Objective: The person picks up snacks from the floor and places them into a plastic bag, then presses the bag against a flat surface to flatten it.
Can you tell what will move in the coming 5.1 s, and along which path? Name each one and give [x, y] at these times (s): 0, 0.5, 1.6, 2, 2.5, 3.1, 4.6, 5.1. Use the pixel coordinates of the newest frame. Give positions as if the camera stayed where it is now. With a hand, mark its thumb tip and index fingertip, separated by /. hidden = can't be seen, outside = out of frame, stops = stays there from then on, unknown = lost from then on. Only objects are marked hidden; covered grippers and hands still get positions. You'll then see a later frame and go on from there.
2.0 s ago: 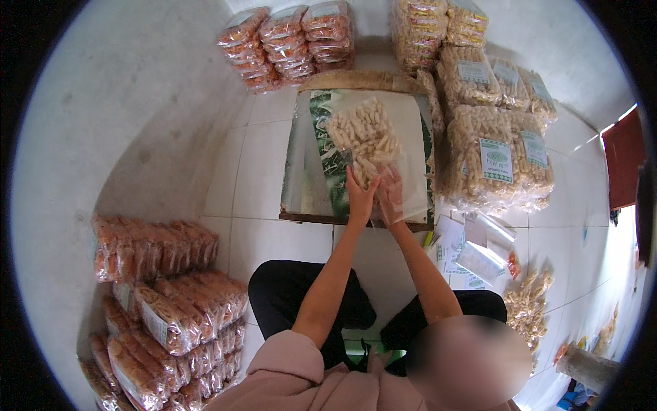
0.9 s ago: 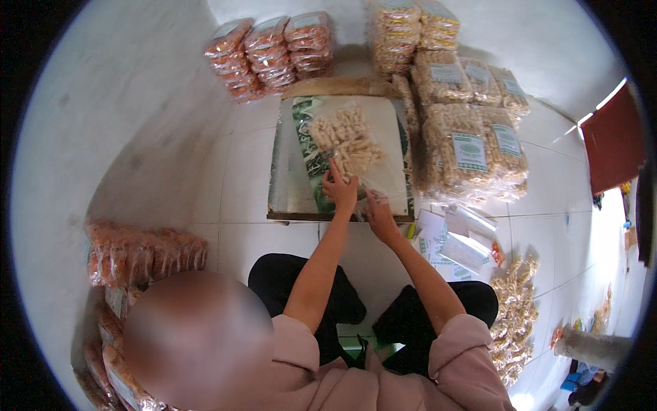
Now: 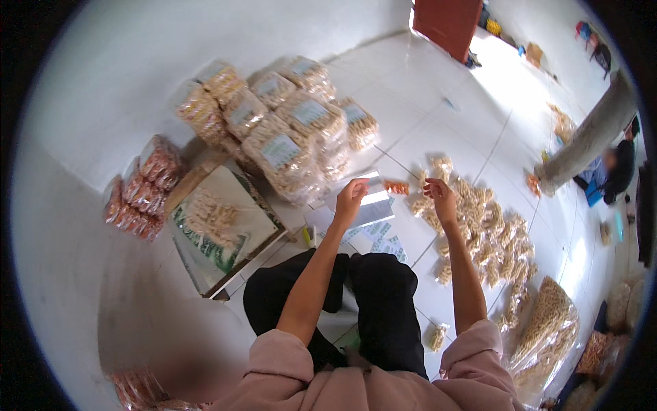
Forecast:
small pack of pale snack sticks: hidden [422, 207] [419, 202] [397, 207] [393, 193] [334, 173] [200, 225] [299, 214]
small pack of pale snack sticks: hidden [430, 195] [430, 195] [430, 195] [427, 190] [347, 162] [215, 216] [311, 212]
left hand: [367, 185]/[368, 180] [406, 217]/[405, 212] [409, 213]/[407, 211] [403, 203]/[403, 205] [389, 181]/[402, 190] [326, 144]/[345, 143] [189, 204]/[189, 202] [255, 240]/[236, 218]
right hand: [430, 185]/[425, 179] [415, 229]/[420, 215] [417, 222]/[416, 211] [422, 212]/[423, 203] [422, 193]/[427, 177] [357, 169]/[344, 138] [220, 234]/[196, 200] [308, 220]/[316, 199]

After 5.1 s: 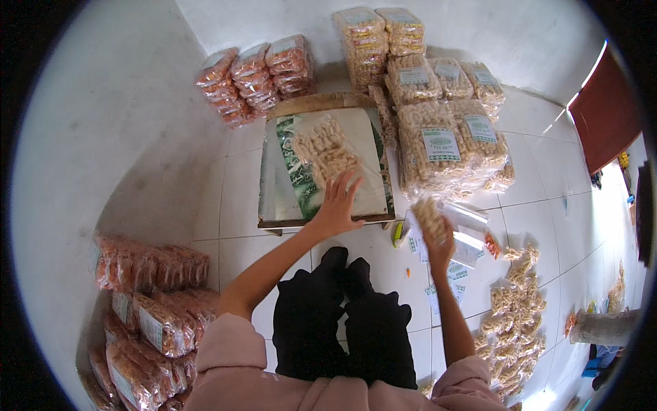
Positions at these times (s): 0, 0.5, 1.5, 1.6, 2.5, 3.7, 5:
small pack of pale snack sticks: [427, 219] [373, 208] [357, 174] [357, 173] [356, 161] hidden hidden
small pack of pale snack sticks: [432, 222] [378, 213] [365, 179] [364, 178] [367, 169] hidden hidden
left hand: [363, 209]/[362, 175] [365, 189]/[369, 174] [357, 168]/[355, 147] [360, 172]/[361, 153] [335, 167]/[326, 153] [339, 176]/[314, 170] [350, 164]/[345, 142]
right hand: [425, 227]/[444, 214] [369, 222]/[383, 204] [352, 182]/[370, 165] [353, 184]/[369, 164] [368, 193]/[370, 183] [345, 188]/[341, 175] [367, 190]/[380, 177]

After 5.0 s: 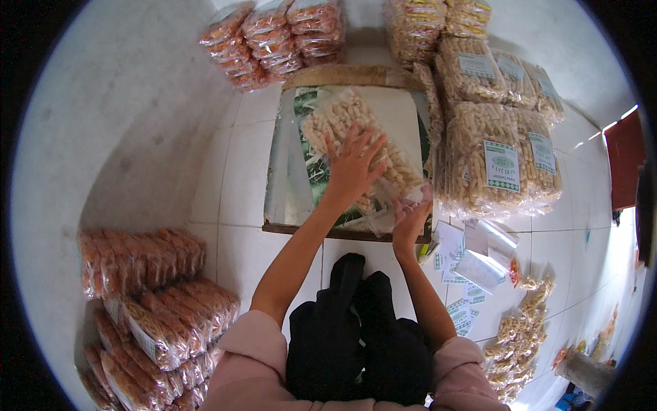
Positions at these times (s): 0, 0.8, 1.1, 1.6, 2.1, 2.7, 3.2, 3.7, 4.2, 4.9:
small pack of pale snack sticks: [528, 284] [528, 284] [528, 284] [528, 284] [527, 280] [518, 288] [517, 288] [548, 259] [535, 197] [527, 227]
small pack of pale snack sticks: hidden hidden hidden [527, 308] [527, 308] [527, 308] [511, 301] [565, 273] [560, 208] [534, 232]
left hand: [383, 165]/[381, 136] [423, 197]/[430, 176] [495, 260]/[503, 246] [505, 297]/[510, 292] [516, 272]/[520, 260] [523, 293]/[516, 283] [518, 293]/[518, 277] [550, 268]/[551, 237] [539, 227]/[526, 172] [531, 231]/[525, 171]
right hand: [399, 200]/[417, 187] [441, 222]/[442, 209] [502, 258]/[503, 246] [515, 306]/[517, 301] [513, 280]/[529, 271] [510, 302]/[523, 301] [507, 305]/[516, 294] [559, 273]/[563, 268] [542, 229]/[556, 215] [487, 247]/[549, 201]

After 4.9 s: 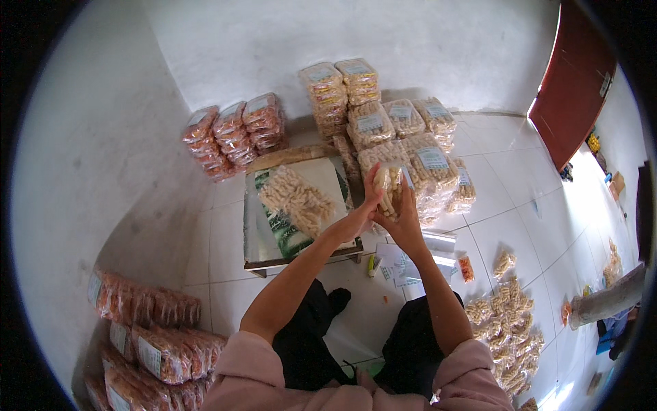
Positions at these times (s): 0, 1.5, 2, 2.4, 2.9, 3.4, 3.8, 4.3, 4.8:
small pack of pale snack sticks: [385, 190] [342, 192] [382, 240] [348, 237] [330, 221] [321, 231] [329, 227] [323, 223] [336, 224]
small pack of pale snack sticks: [392, 191] [350, 196] [386, 241] [352, 238] [336, 222] [326, 232] [334, 228] [328, 224] [341, 224]
left hand: [378, 187]/[378, 166] [319, 180]/[317, 172] [335, 242]/[319, 214] [332, 229]/[325, 212] [301, 213]/[287, 213] [305, 205]/[282, 208] [303, 212]/[278, 213] [303, 215]/[280, 211] [306, 214]/[305, 206]
right hand: [371, 214]/[403, 173] [350, 210]/[361, 180] [378, 238]/[383, 241] [345, 245]/[361, 235] [331, 233]/[346, 219] [323, 239]/[330, 223] [325, 232]/[329, 225] [322, 227]/[332, 215] [334, 222]/[340, 219]

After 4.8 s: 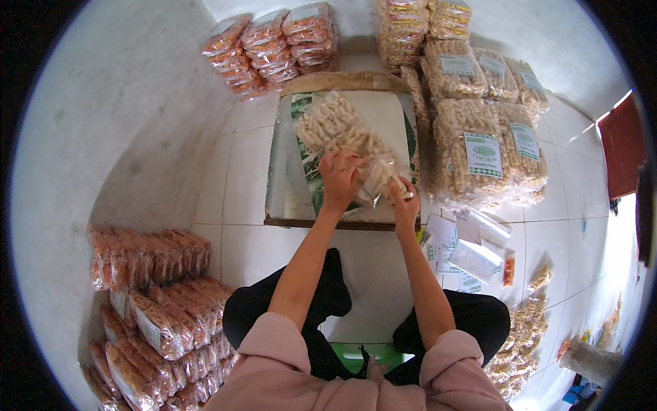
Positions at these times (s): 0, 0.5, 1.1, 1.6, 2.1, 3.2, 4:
large clear plastic bag of snack packs: [346, 144] [348, 145] [350, 146] [349, 145] [349, 144] [357, 151] [357, 154]
left hand: [355, 165]/[356, 154] [368, 176]/[369, 167] [369, 175]/[367, 172] [384, 179]/[387, 169] [383, 177]/[386, 171] [368, 168]/[325, 161] [346, 173]/[327, 160]
right hand: [391, 184]/[397, 179] [396, 184]/[403, 177] [389, 190]/[409, 175] [375, 195]/[392, 178] [374, 192]/[393, 173] [375, 203]/[379, 191] [369, 221]/[372, 208]

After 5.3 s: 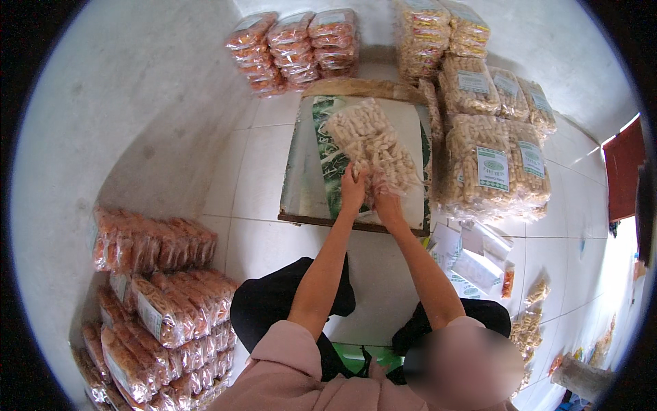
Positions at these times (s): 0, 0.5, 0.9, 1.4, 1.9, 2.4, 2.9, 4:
left hand: [364, 168]/[352, 161] [367, 173]/[353, 165] [365, 171]/[348, 163] [360, 167]/[351, 156] [367, 173]/[351, 162] [374, 178]/[352, 167] [375, 162]/[368, 146] [399, 174]/[403, 155]
right hand: [375, 196]/[375, 191] [371, 185]/[376, 172] [377, 182]/[380, 177] [379, 212]/[380, 189] [376, 203]/[376, 183] [374, 204]/[375, 187] [395, 208]/[422, 195] [394, 190]/[408, 171]

